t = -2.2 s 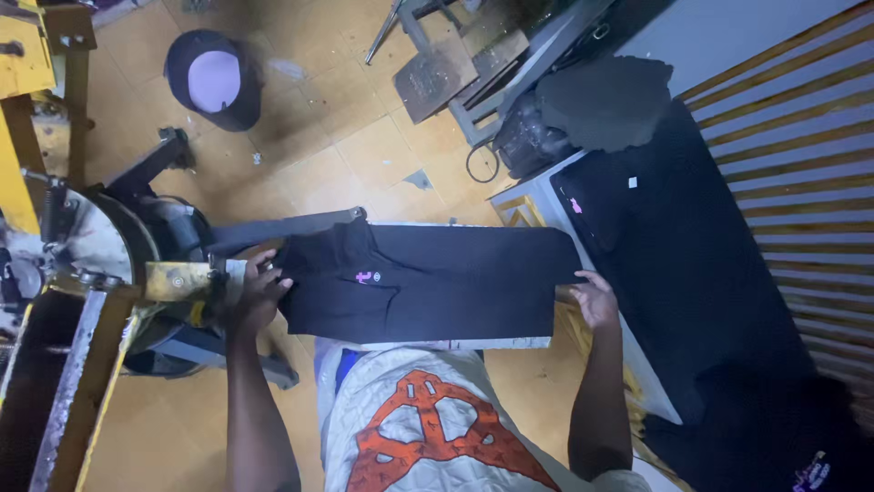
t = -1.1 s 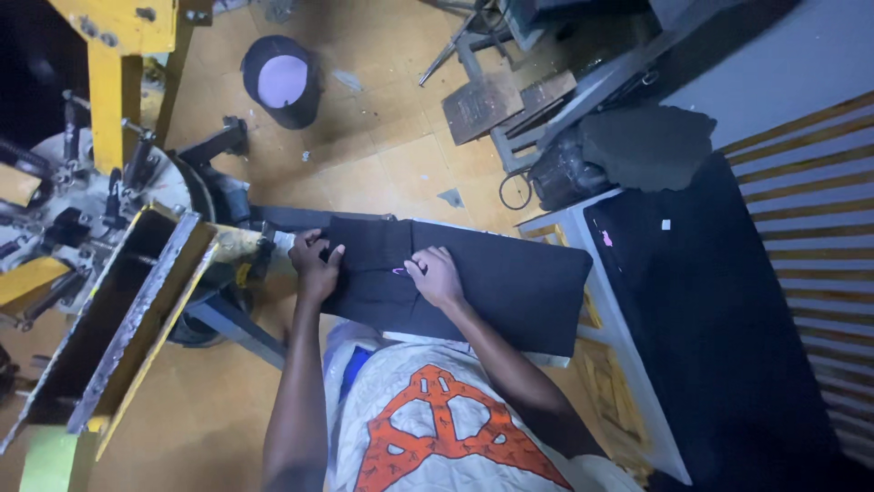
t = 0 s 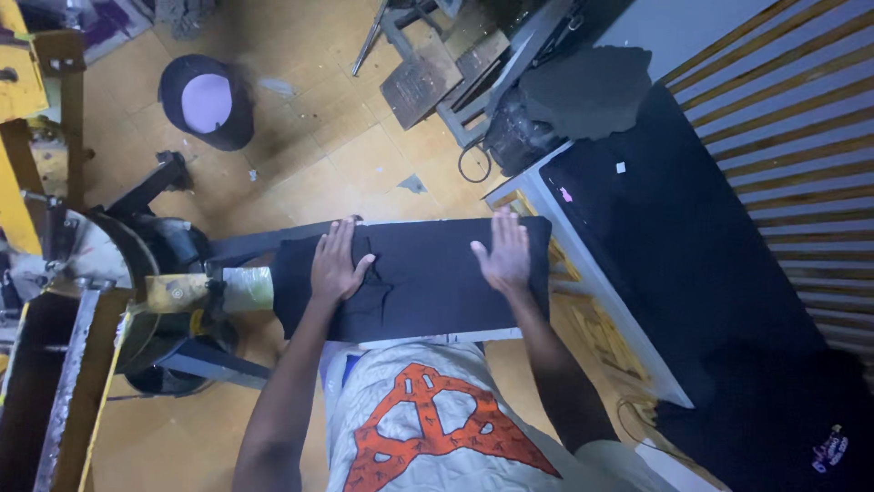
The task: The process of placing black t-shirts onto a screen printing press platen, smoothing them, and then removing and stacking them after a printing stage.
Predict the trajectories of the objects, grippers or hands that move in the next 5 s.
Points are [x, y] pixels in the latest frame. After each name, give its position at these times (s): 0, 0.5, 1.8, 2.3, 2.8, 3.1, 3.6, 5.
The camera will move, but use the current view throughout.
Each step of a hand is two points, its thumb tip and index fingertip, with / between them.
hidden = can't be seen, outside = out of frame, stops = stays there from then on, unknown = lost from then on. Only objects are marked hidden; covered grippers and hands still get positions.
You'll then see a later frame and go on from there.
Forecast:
black t-shirt with pink print: [414, 279] [414, 279] [425, 275] [384, 277] stops
left hand: [375, 253]/[354, 220] [328, 249]/[305, 239] [417, 301]/[407, 278] [414, 311]/[414, 303] [408, 327]/[399, 322] [395, 329]/[389, 325] [430, 297]/[408, 259] [428, 286]/[404, 251]
right hand: [471, 242]/[494, 213] [561, 263]/[548, 250] [551, 247]/[569, 226] [398, 280]/[401, 250] [396, 281]/[395, 259] [429, 287]/[418, 275] [430, 303]/[439, 269] [457, 260]/[472, 263]

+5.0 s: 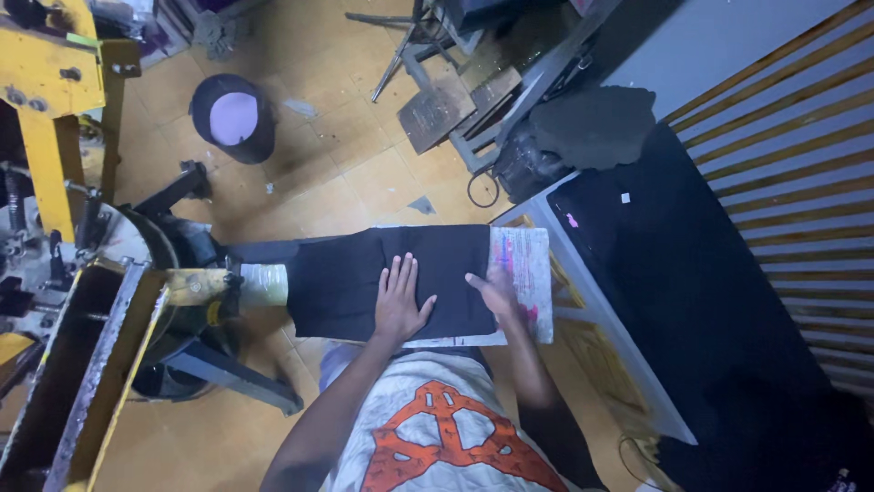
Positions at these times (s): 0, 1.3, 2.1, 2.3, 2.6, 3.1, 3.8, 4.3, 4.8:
black t-shirt with pink print: [392, 283] [478, 281] [445, 280] stops
left hand: [436, 296]/[414, 262] [488, 298]/[490, 276] [411, 309]/[410, 286] [406, 313]/[403, 288] [414, 288]/[411, 272] [444, 296]/[431, 261] [443, 297]/[424, 266] [420, 317]/[387, 303] [423, 319]/[408, 319]
right hand: [465, 275]/[478, 279] [508, 271]/[538, 230] [403, 285]/[409, 252] [400, 281]/[409, 254] [414, 299]/[408, 277] [447, 300]/[465, 269] [427, 260]/[432, 229] [465, 252]/[481, 227] [450, 300]/[456, 271]

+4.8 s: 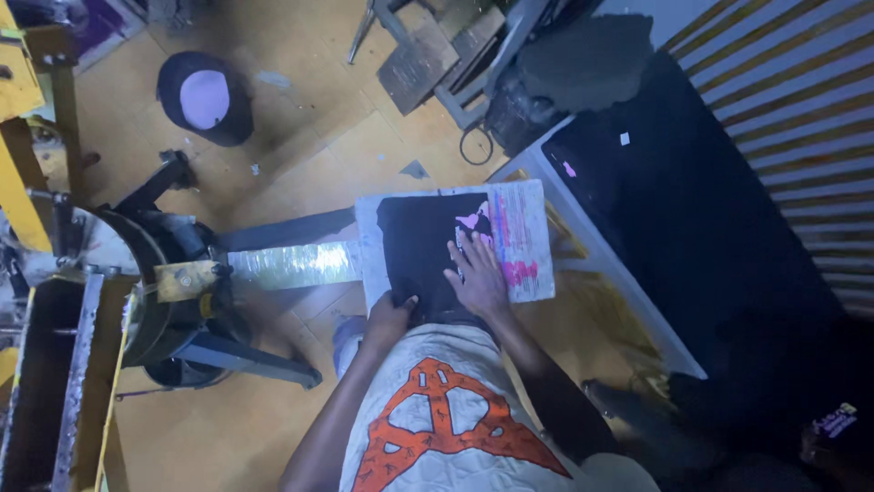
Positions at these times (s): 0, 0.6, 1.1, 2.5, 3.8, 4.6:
black t-shirt with pink print: [434, 257] [497, 273] [564, 317] [637, 158] [613, 159] [613, 159]
left hand: [418, 295]/[404, 296] [476, 300]/[482, 283] [498, 293]/[496, 277] [617, 132]/[624, 108] [615, 142]/[617, 113] [585, 198]/[566, 174]
right hand: [443, 274]/[447, 244] [512, 277]/[515, 269] [607, 284]/[589, 272] [664, 188]/[664, 189] [632, 160]/[657, 147] [633, 217]/[642, 209]

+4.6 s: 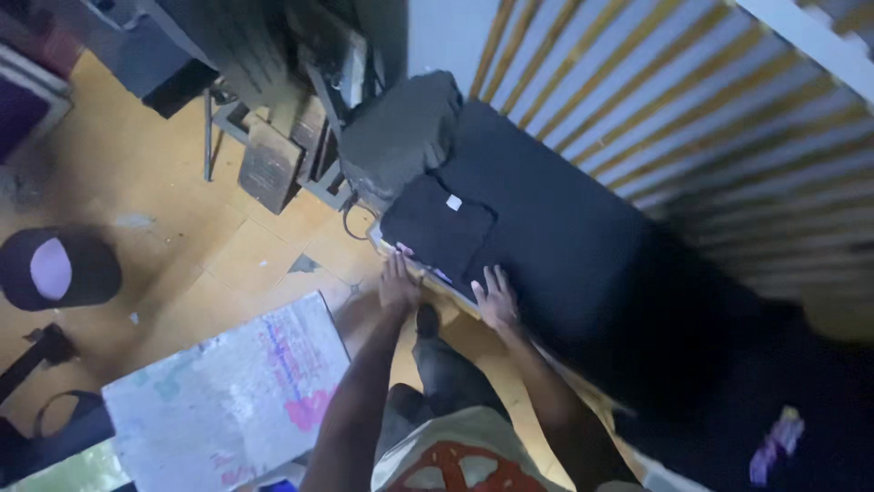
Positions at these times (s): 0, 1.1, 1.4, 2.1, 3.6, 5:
black t-shirt with 'Everything' print: [758, 417] [758, 417] [758, 417] [732, 404] [653, 436] [524, 436]
left hand: [425, 274]/[401, 252] [594, 435]/[592, 437] [713, 459]/[699, 461] outside outside/[739, 490] outside
right hand: [473, 285]/[486, 269] [588, 440]/[584, 437] [698, 462]/[690, 454] [825, 488]/[859, 485] outside/[751, 483] [620, 472]/[630, 489]

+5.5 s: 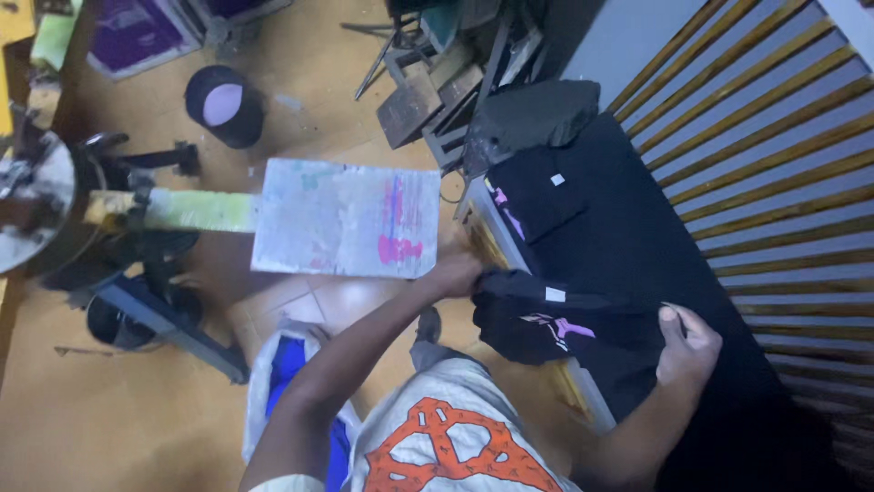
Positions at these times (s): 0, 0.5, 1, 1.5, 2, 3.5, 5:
black t-shirt with 'Everything' print: [560, 321] [526, 224] [346, 199] [344, 215] [355, 218] outside [311, 243]
left hand: [476, 287]/[478, 282] [479, 123]/[474, 124] [273, 136]/[277, 135] [281, 247]/[301, 261] [326, 260]/[337, 262] outside [196, 301]/[208, 302]
right hand: [660, 312]/[661, 307] [613, 321]/[609, 308] [271, 272]/[265, 264] [279, 262]/[277, 258] [300, 255]/[288, 232] [494, 58]/[481, 14] [485, 277]/[486, 278]

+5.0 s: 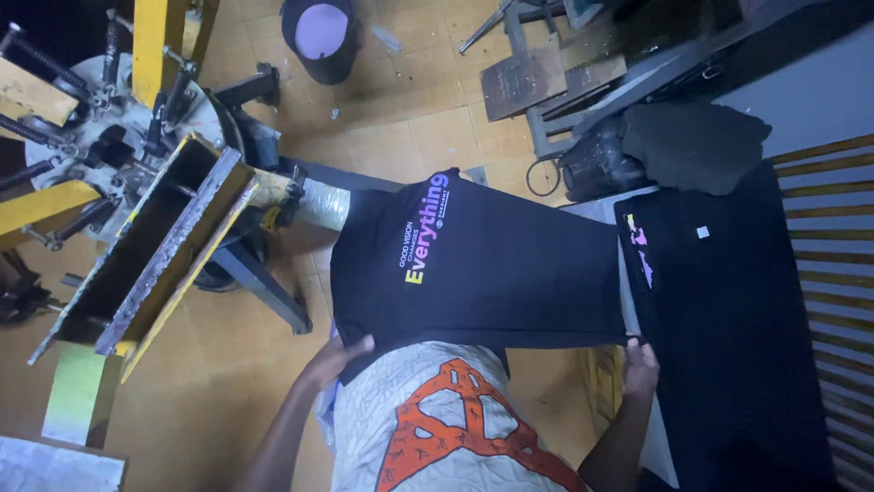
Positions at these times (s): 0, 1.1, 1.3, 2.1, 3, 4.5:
black t-shirt with 'Everything' print: [464, 271] [480, 240] [482, 243] [487, 252] [470, 260] [472, 261]
left hand: [369, 333]/[364, 322] [358, 238]/[347, 227] [358, 267]/[356, 258] [330, 234]/[332, 243] [332, 252]/[327, 266] [481, 320]/[487, 279]
right hand: [631, 340]/[630, 340] [615, 304]/[616, 304] [615, 302]/[619, 299] [647, 298]/[654, 299] [619, 319]/[623, 320] [461, 310]/[474, 281]

